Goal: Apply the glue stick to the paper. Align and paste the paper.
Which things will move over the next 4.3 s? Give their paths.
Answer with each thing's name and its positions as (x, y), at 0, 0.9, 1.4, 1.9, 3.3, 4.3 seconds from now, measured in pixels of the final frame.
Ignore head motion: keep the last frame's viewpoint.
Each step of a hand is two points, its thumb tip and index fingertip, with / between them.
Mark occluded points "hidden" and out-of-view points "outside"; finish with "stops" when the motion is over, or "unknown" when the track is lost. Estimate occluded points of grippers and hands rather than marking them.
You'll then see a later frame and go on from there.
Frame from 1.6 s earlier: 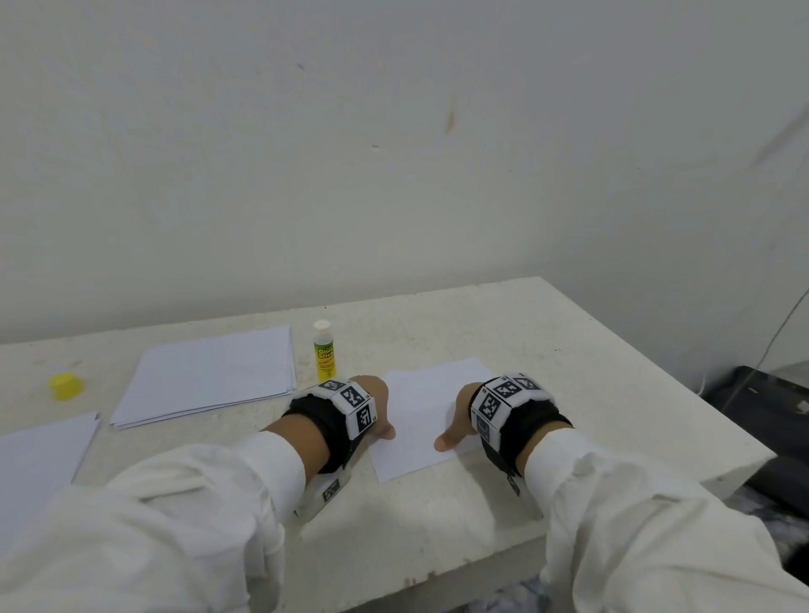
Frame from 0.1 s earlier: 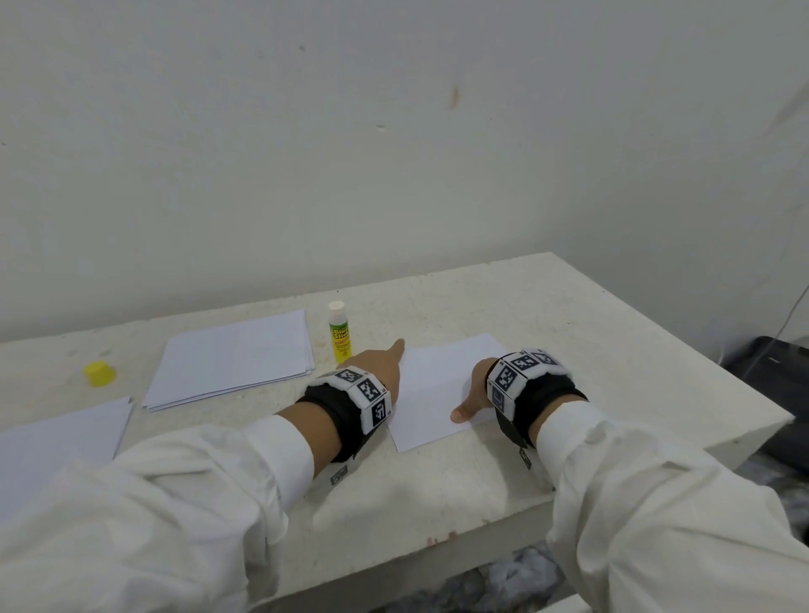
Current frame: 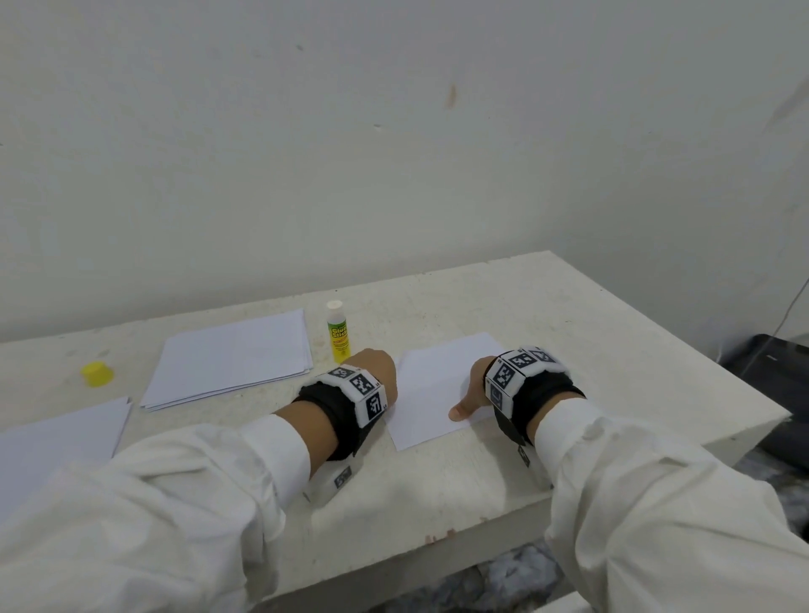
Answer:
yellow glue stick: (338, 331) (338, 331) (338, 331) (338, 331) (251, 383) (110, 486)
white paper sheet: (440, 388) (447, 370) (399, 404) (314, 440) (336, 443) (336, 443)
left hand: (389, 380)/(386, 390) (403, 410)/(412, 394) (329, 436)/(344, 415) (197, 486)/(214, 454) (161, 532)/(182, 445) (135, 544)/(166, 428)
right hand: (443, 417)/(483, 405) (463, 446)/(456, 431) (487, 393)/(486, 382) (331, 354)/(368, 331) (252, 377)/(266, 375) (121, 487)/(140, 481)

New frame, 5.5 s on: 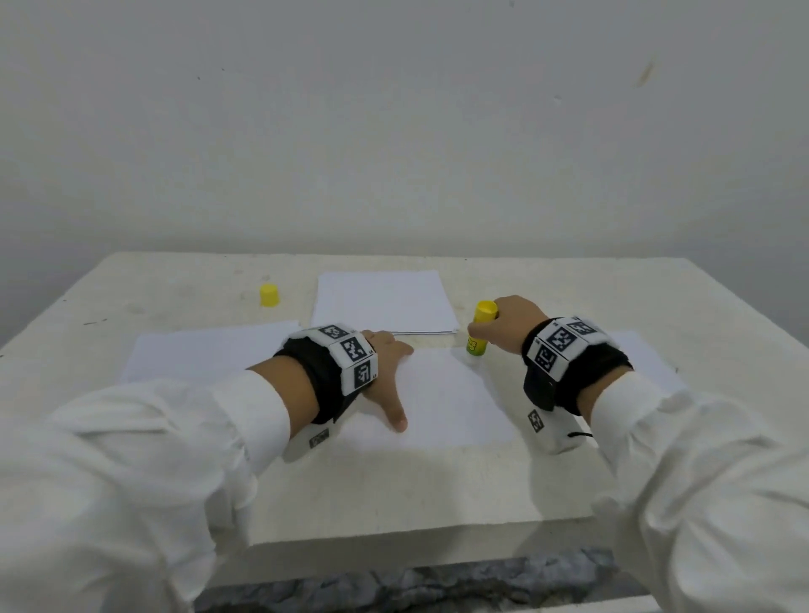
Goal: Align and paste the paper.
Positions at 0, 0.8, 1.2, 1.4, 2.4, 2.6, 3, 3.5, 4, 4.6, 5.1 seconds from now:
yellow glue stick: (480, 330) (518, 385) (503, 285) (489, 299) stops
white paper sheet: (202, 355) (202, 355) (202, 355) (202, 355) (202, 355) (202, 355) (195, 367) (169, 367) (184, 362) (188, 358) (249, 332)
left hand: (403, 424)/(405, 343) (452, 413)/(442, 348) (456, 421)/(438, 372) (444, 415)/(437, 369) (194, 401)/(176, 351) (193, 402)/(178, 350) (197, 402)/(174, 349) (131, 357)/(111, 344) (141, 388)/(117, 386) (118, 413)/(96, 411) (167, 375)/(155, 361)
right hand: (472, 327)/(496, 331) (510, 390)/(516, 387) (492, 300)/(495, 287) (482, 314)/(492, 301) (261, 366)/(302, 324) (259, 371)/(304, 336) (241, 366)/(268, 359) (254, 379)/(258, 379) (258, 360)/(275, 366) (257, 356)/(266, 358) (327, 350)/(336, 352)

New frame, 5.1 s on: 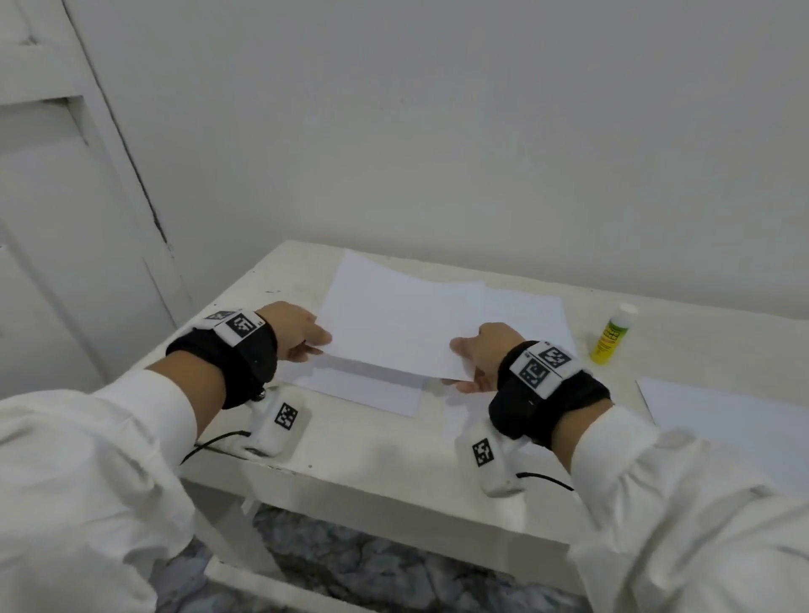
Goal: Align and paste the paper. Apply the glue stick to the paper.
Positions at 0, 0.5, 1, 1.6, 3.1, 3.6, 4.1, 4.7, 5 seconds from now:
white paper sheet: (397, 320) (538, 395) (537, 405) (543, 406) (580, 397) (580, 397) (580, 397) (534, 400) (517, 346)
left hand: (327, 342)/(321, 329) (452, 416)/(459, 406) (453, 429)/(460, 419) (453, 432)/(459, 420) (451, 435)/(459, 355) (553, 459)/(537, 367) (479, 443)/(460, 353) (452, 388)/(471, 367) (443, 342)/(461, 323)
right hand: (453, 349)/(461, 352) (596, 440)/(603, 426) (596, 446)/(603, 436) (601, 443)/(611, 439) (470, 445)/(474, 360) (568, 451)/(568, 368) (600, 458)/(587, 376) (588, 453)/(583, 390) (565, 381)/(569, 376)

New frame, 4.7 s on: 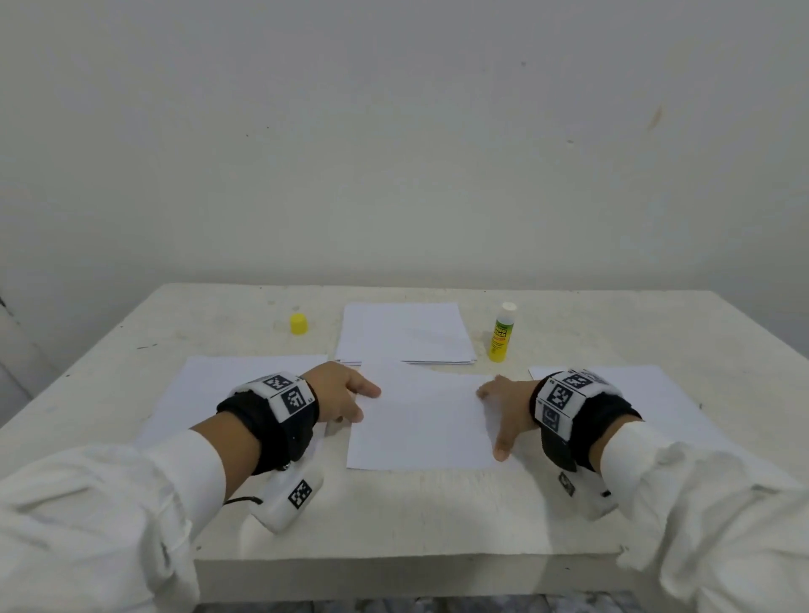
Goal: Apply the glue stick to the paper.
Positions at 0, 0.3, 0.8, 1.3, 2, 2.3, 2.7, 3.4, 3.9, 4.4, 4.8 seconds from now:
white paper sheet: (423, 417) (404, 364) (394, 330) (402, 331) stops
white paper sheet: (645, 404) (645, 404) (645, 404) (645, 404) (645, 404) (645, 404) (626, 408) (616, 395) (612, 394) (540, 423) (447, 426)
left hand: (356, 416)/(375, 389) (340, 370)/(357, 347) (348, 342)/(350, 321) (408, 359)/(406, 337) (576, 413)/(535, 388) (584, 424)/(534, 393) (588, 421)/(572, 338) (571, 415)/(577, 408) (564, 420)/(571, 407) (472, 420)/(479, 396) (384, 427)/(395, 404)
right hand: (492, 450)/(483, 389) (463, 385)/(468, 378) (440, 343)/(448, 344) (456, 367)/(456, 351) (637, 445)/(664, 444) (626, 444)/(664, 440) (623, 443)/(661, 440) (624, 457)/(597, 450) (636, 458)/(631, 435) (657, 417)/(662, 415) (510, 353)/(528, 344)

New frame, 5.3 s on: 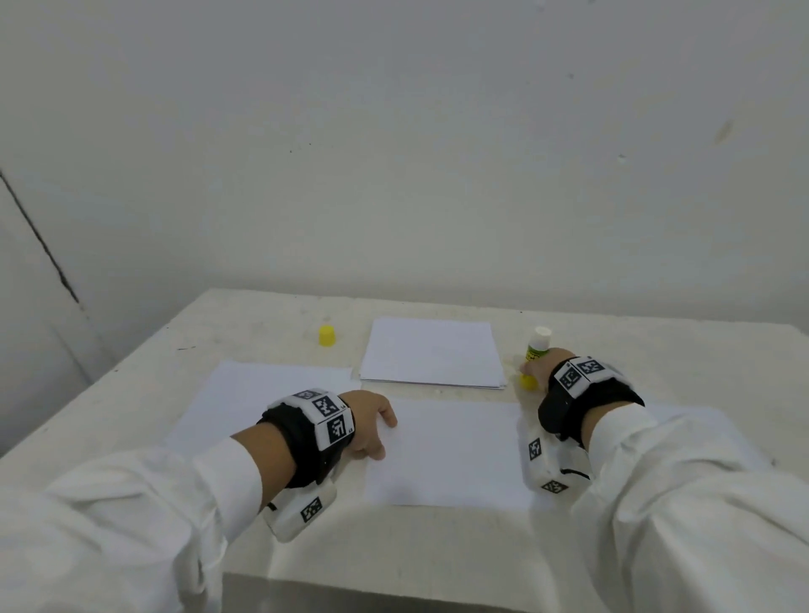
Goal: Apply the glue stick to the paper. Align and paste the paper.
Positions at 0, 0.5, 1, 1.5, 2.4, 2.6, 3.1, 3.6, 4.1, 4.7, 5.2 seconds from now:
yellow glue stick: (536, 358) (484, 339) (383, 370) (423, 380) (517, 378) (442, 371) (380, 409) (387, 460) (494, 466) (530, 394) (516, 386)
left hand: (383, 453)/(390, 423) (379, 485)/(390, 424) (379, 481)/(389, 425) (380, 484)/(381, 429) (376, 482)/(383, 403) (372, 485)/(384, 401) (366, 494)/(384, 400) (367, 494)/(381, 397) (368, 491)/(380, 397) (366, 496)/(390, 401) (491, 478)/(484, 406)
right hand: (524, 368)/(539, 373) (473, 340)/(487, 336) (375, 365)/(394, 368) (416, 374)/(435, 378) (512, 379)/(526, 381) (436, 370)/(453, 381) (367, 408)/(392, 409) (378, 461)/(400, 460) (483, 467)/(504, 470) (520, 395)/(544, 402) (505, 385)/(530, 387)

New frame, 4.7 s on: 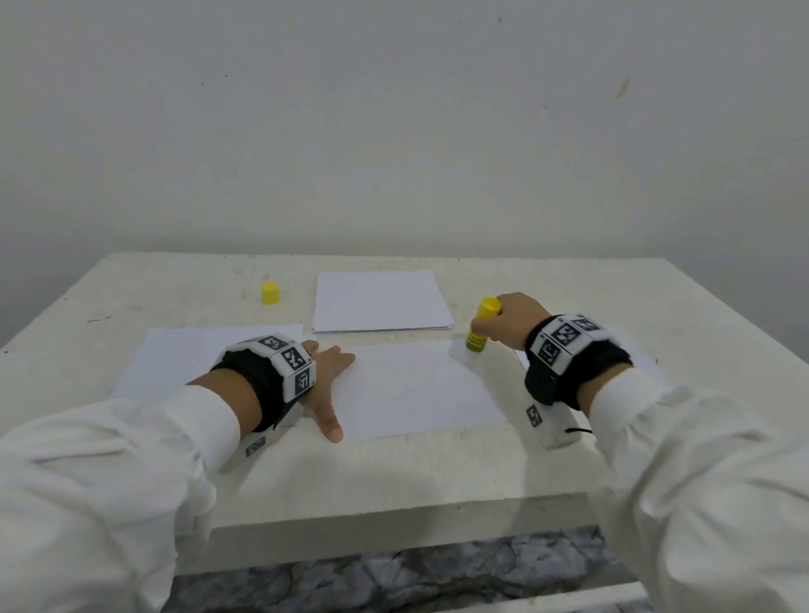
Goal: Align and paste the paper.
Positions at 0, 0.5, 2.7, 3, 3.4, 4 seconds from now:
yellow glue stick: (483, 325) (468, 321) (489, 294) stops
left hand: (339, 438)/(348, 351) (451, 404)/(438, 344) (435, 381)/(433, 364) (328, 373)/(312, 374) (202, 399)/(190, 354) (206, 404)/(188, 368)
right hand: (473, 328)/(495, 330) (458, 322)/(480, 321) (498, 320)/(507, 323) (396, 330)/(409, 340) (281, 353)/(313, 340) (268, 369)/(310, 339)

